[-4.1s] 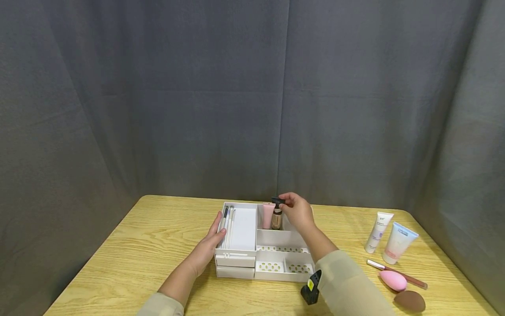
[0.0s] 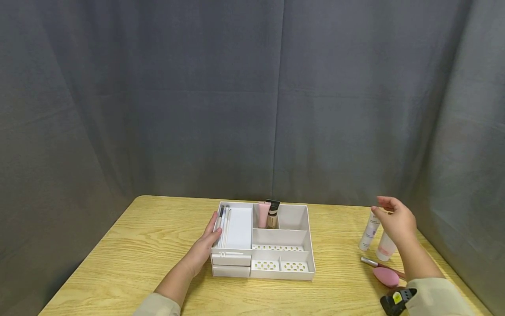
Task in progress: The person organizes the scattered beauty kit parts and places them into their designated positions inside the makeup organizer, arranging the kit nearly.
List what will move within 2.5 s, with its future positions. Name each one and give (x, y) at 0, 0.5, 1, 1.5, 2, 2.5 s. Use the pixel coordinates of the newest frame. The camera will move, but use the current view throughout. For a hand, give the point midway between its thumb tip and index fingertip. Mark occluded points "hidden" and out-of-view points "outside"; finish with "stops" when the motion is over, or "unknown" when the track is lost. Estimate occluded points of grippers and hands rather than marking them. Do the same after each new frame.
slim white tube: (370, 230) (370, 230) (370, 230) (368, 229) (358, 220) (347, 210)
right hand: (369, 200) (367, 205) (365, 208) (362, 208) (354, 200) (345, 190)

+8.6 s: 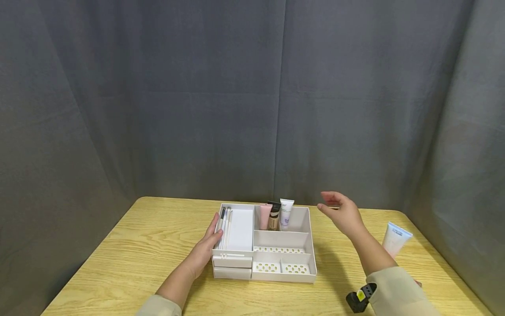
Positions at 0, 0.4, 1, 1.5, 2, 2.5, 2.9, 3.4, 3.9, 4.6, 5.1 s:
wide blue and pink tube: (394, 241) (394, 241) (394, 241) (394, 241) (394, 241) (393, 243) (392, 243) (387, 239) (378, 232) (357, 216) (340, 210)
right hand: (317, 197) (337, 198) (363, 201) (385, 211) (390, 218) (387, 224) (387, 225) (382, 222) (372, 214) (353, 201) (338, 195)

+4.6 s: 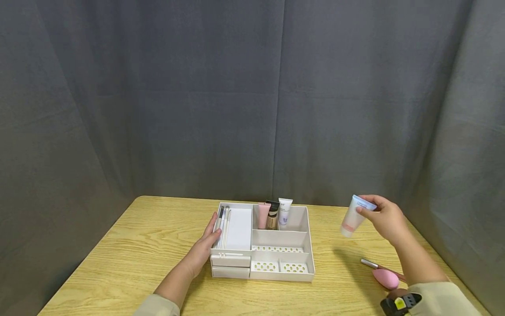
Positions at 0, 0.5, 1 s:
wide blue and pink tube: (355, 216) (338, 209) (316, 206)
right hand: (351, 200) (336, 195) (316, 192)

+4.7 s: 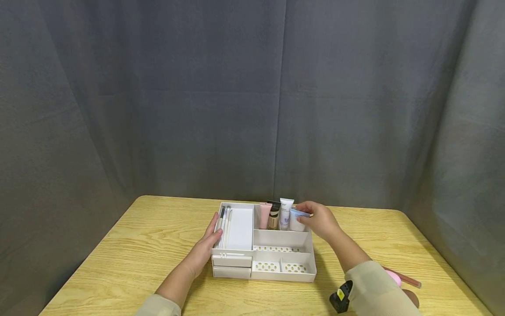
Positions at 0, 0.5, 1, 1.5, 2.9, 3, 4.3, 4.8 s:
right hand: (295, 210) (302, 208) (318, 211) (336, 219) (389, 250) (392, 252) (396, 270) (394, 270)

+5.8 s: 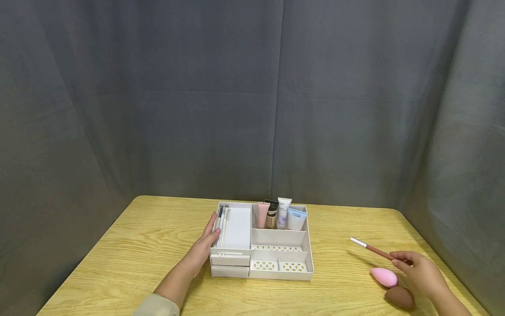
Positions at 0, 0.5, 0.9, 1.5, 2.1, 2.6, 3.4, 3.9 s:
lip gloss with silver cap: (380, 252) (362, 242) (346, 238) (320, 236) (302, 234) (288, 234) (277, 239) (276, 242)
right hand: (383, 251) (368, 243) (353, 240) (329, 236) (312, 233) (300, 233) (290, 238) (287, 240)

